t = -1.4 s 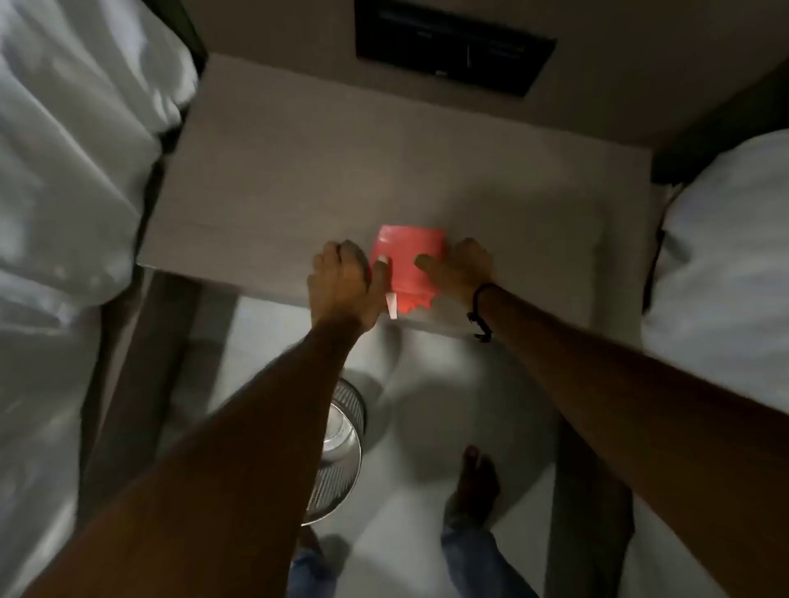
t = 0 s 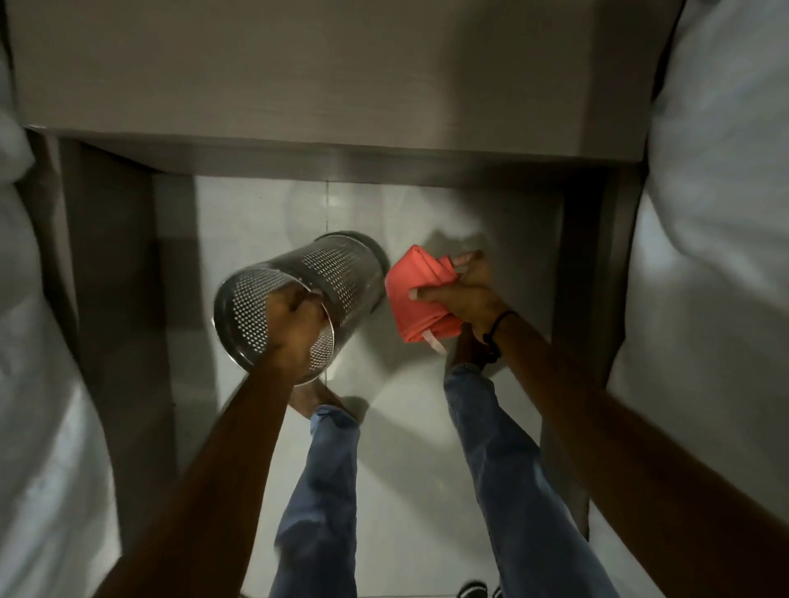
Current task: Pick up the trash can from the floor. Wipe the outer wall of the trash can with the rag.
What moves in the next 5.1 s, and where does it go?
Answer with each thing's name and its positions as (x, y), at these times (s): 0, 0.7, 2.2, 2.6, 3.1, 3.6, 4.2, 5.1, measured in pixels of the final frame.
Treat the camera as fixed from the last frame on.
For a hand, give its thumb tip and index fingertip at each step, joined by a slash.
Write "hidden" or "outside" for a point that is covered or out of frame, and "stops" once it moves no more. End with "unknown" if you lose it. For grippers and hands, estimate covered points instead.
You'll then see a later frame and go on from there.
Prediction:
red folded rag: (420, 293) (317, 307) (325, 281) (309, 281) (300, 285) (303, 281) (287, 311) (326, 281)
perforated metal trash can: (303, 305) (331, 275) (324, 306) (301, 292) (292, 302) (301, 297) (291, 305) (239, 305)
left hand: (318, 298)/(326, 288) (237, 278)/(298, 274) (262, 277)/(316, 273) (241, 269)/(299, 264) (222, 271)/(294, 260) (223, 272)/(287, 268) (204, 247)/(275, 256) (295, 271)/(339, 282)
right hand: (409, 298)/(445, 272) (303, 340)/(315, 287) (317, 285)/(319, 256) (300, 296)/(304, 258) (293, 300)/(291, 262) (298, 300)/(295, 260) (279, 335)/(278, 292) (311, 255)/(314, 242)

